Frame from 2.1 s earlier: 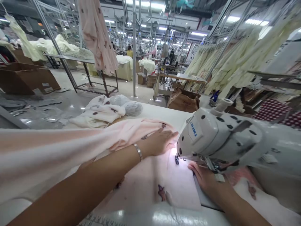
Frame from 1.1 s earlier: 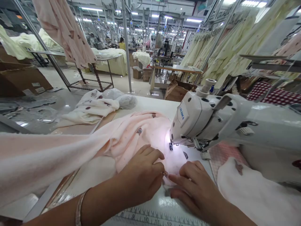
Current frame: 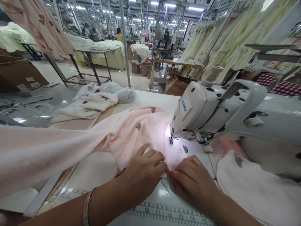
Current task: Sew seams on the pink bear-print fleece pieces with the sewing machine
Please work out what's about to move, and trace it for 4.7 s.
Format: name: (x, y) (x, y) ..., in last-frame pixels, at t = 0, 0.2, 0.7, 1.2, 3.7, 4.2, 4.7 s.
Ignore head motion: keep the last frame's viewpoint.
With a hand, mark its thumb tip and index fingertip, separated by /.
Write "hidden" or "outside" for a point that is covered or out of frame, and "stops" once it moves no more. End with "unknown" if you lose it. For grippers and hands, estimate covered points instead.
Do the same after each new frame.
pink bear-print fleece piece: (134, 133) (133, 134) (132, 124) (136, 124) hidden hidden hidden
pink bear-print fleece piece: hidden hidden hidden hidden hidden (97, 190) (136, 172)
left hand: (163, 171)/(166, 171) (167, 176)/(164, 176) (168, 149)/(170, 139) (170, 153)/(167, 157) outside unknown
right hand: (174, 175)/(170, 175) (173, 180)/(167, 177) (175, 156)/(171, 153) (177, 159)/(172, 158) (174, 190)/(167, 182) unknown

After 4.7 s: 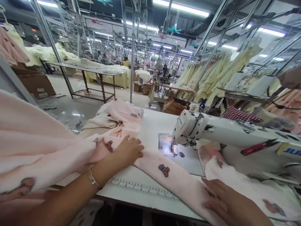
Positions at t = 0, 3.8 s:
pink bear-print fleece piece: (150, 164) (177, 185)
left hand: (141, 150)/(143, 150) (169, 162)/(169, 162)
right hand: (209, 199)/(202, 187) (229, 197)/(221, 186)

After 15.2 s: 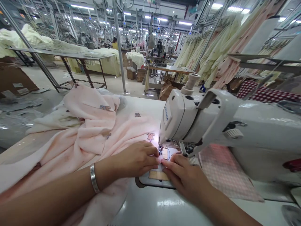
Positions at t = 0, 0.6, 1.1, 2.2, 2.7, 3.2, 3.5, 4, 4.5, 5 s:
pink bear-print fleece piece: (120, 151) (119, 149) (110, 207) hidden (111, 204) (109, 201) (113, 200) (114, 204) (106, 200) (119, 167)
left hand: (159, 165)/(160, 164) (158, 150)/(157, 153) (146, 176)/(147, 176) (93, 84)/(120, 89) (152, 180)/(150, 179) (154, 180)/(151, 180) (154, 179)/(151, 181) (151, 168)/(151, 171) (150, 182)/(154, 177) (159, 173)/(163, 159)
right hand: (168, 168)/(161, 160) (168, 167)/(161, 163) outside outside outside/(150, 224) outside unknown

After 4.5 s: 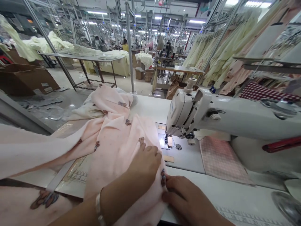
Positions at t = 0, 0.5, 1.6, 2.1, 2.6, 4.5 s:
pink bear-print fleece piece: (127, 166) (134, 147) (136, 140) (131, 156) (124, 143) (131, 134)
left hand: (158, 160)/(161, 157) (165, 153)/(168, 144) (163, 135)/(163, 131) (158, 158)/(164, 153) (117, 155)/(126, 141) (162, 143)/(165, 143)
right hand: (171, 197)/(164, 199) (171, 171)/(166, 175) (169, 152)/(165, 148) (110, 150)/(109, 135) (148, 187)/(152, 178) unknown

